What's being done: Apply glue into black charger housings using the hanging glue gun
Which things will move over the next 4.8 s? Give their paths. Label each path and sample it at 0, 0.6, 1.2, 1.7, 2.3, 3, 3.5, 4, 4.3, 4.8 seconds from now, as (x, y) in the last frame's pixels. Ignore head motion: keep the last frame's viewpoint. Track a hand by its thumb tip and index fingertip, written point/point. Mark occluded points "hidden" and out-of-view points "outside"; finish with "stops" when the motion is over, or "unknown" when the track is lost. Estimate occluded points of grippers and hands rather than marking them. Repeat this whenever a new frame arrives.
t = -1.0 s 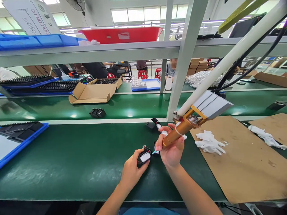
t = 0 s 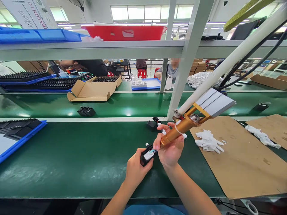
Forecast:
orange hanging glue gun: (187, 123) (185, 124) (192, 118) (204, 116) (205, 114) (209, 111) (214, 112) (209, 110) (202, 110) (186, 111)
black charger housing: (148, 155) (149, 155) (139, 151) (141, 156) (135, 149) (130, 142) stops
black charger housing: (158, 146) (158, 146) (158, 146) (158, 146) (158, 146) (158, 146) (150, 146) (150, 147) (149, 148) (148, 150)
left hand: (150, 158)/(147, 152) (152, 157)/(150, 149) (142, 152)/(143, 144) (142, 156)/(147, 147) (148, 159)/(148, 152) (155, 152)/(150, 133) (152, 152)/(154, 136) (148, 142)/(149, 136) (152, 153)/(152, 143) (152, 153)/(152, 145)
right hand: (182, 134)/(169, 126) (182, 135)/(168, 126) (186, 130)/(175, 123) (188, 131)/(177, 126) (188, 131)/(178, 126) (194, 127)/(182, 121) (193, 128)/(181, 123) (191, 128)/(180, 122) (188, 128)/(176, 121) (184, 129)/(172, 125)

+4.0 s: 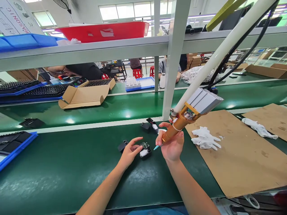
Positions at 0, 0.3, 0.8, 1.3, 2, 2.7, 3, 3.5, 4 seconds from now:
orange hanging glue gun: hidden hidden hidden hidden hidden (183, 109) (184, 103) (173, 100) (173, 100)
black tweezers: hidden hidden hidden hidden hidden (166, 150) (166, 150) (165, 149) (159, 144)
left hand: (142, 146)/(143, 140) (147, 157)/(147, 146) (146, 158)/(146, 149) (146, 157)/(145, 146) (148, 157)/(148, 147) (147, 158)/(147, 148) (145, 154)/(145, 143) (142, 151)/(142, 141) (147, 159)/(147, 146)
right hand: (181, 130)/(170, 124) (178, 131)/(166, 124) (173, 133)/(162, 128) (173, 132)/(160, 124) (167, 135)/(154, 129) (175, 122)/(179, 114) (177, 121)/(183, 112) (165, 148)/(171, 151) (159, 147)/(160, 143)

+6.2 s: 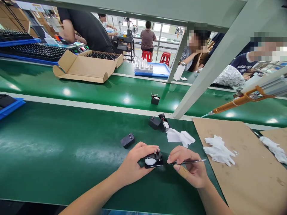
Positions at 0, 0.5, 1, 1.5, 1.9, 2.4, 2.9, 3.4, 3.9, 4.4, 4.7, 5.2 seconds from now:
black charger housing: (153, 161) (154, 161) (154, 161) (151, 155) (148, 158) (147, 153) (146, 156) (150, 157) (154, 161) (153, 162) (155, 161) (136, 147)
black charger housing: (155, 99) (155, 99) (155, 99) (155, 99) (155, 99) (118, 94) (130, 113) (163, 141) (163, 144) stops
black tweezers: (184, 162) (178, 164) (179, 165) (176, 148) (171, 158) stops
left hand: (155, 164)/(160, 151) (156, 166)/(160, 152) (157, 169)/(159, 152) (152, 163)/(155, 150) (154, 167)/(156, 147) (153, 157)/(156, 144) (153, 159)/(156, 144) (155, 158)/(159, 148) (150, 162)/(164, 154) (155, 162)/(161, 161) (157, 165)/(160, 161) (138, 146)/(140, 139)
right hand: (175, 166)/(178, 165) (173, 167)/(176, 167) (172, 168)/(174, 167) (172, 146)/(172, 132) (164, 139)/(164, 135) (117, 96)/(119, 92) (129, 121)/(129, 109) (161, 147)/(162, 135) (176, 136)/(173, 130) (176, 135)/(173, 130) stops

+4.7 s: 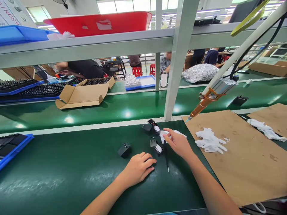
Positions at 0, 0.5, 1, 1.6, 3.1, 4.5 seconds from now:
orange hanging glue gun: (207, 100) (207, 100) (207, 100) (207, 100) (211, 123) (189, 129)
black charger housing: (124, 150) (125, 148) (131, 161) (134, 169) (112, 141) (112, 141)
black charger housing: (150, 163) (131, 154) (142, 162) (146, 169) (117, 143) (117, 143)
black charger housing: (156, 146) (156, 146) (156, 146) (156, 146) (155, 153) (151, 155)
left hand: (153, 167)/(155, 163) (134, 153)/(135, 146) (124, 150)/(134, 144) (127, 155)/(137, 150) (153, 150)/(158, 148) (153, 160)/(153, 154)
right hand: (164, 135)/(163, 131) (165, 134)/(163, 131) (165, 134)/(163, 130) (165, 134)/(164, 131) (195, 126)/(191, 118) (179, 135)/(170, 130)

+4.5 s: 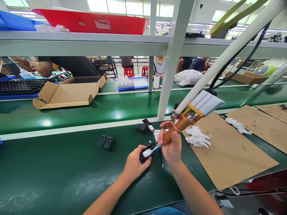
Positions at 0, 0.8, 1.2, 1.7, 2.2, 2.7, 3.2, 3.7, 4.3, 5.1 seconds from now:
orange hanging glue gun: (183, 123) (178, 125) (185, 121) (190, 120) (192, 118) (193, 118) (191, 118) (192, 120) (193, 120) (201, 116)
black charger housing: (147, 153) (148, 155) (142, 151) (146, 151) (146, 150) (145, 151) (141, 152) (120, 142) (111, 142) (106, 127)
left hand: (148, 157)/(148, 152) (151, 157)/(150, 149) (146, 155)/(146, 142) (144, 153)/(151, 144) (148, 152)/(152, 147) (143, 144)/(145, 142) (137, 141)/(144, 140) (128, 141)/(126, 136) (118, 142)/(107, 130) (113, 122)/(117, 120)
right hand: (174, 130)/(166, 126) (171, 135)/(163, 126) (179, 131)/(173, 122) (187, 133)/(179, 124) (187, 132)/(180, 125) (187, 131)/(181, 123) (186, 129)/(181, 121) (186, 129)/(180, 121) (185, 130)/(180, 120) (181, 132)/(178, 123)

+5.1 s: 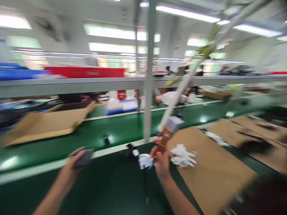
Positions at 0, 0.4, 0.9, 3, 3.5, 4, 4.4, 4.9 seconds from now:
orange hanging glue gun: (165, 137) (158, 136) (167, 138) (154, 140) (150, 141) (150, 143) (144, 143) (139, 146)
black charger housing: (84, 158) hidden hidden hidden outside stops
black charger housing: (106, 140) (106, 140) (106, 140) (115, 189) (106, 185) (102, 187) (99, 190) (94, 195)
right hand: (157, 153)/(156, 145) (144, 152)/(153, 138) (158, 149)/(159, 141) (149, 150)/(147, 146) (142, 152)/(139, 145) (142, 154)/(138, 147) (136, 155)/(132, 147) (129, 159)/(125, 156)

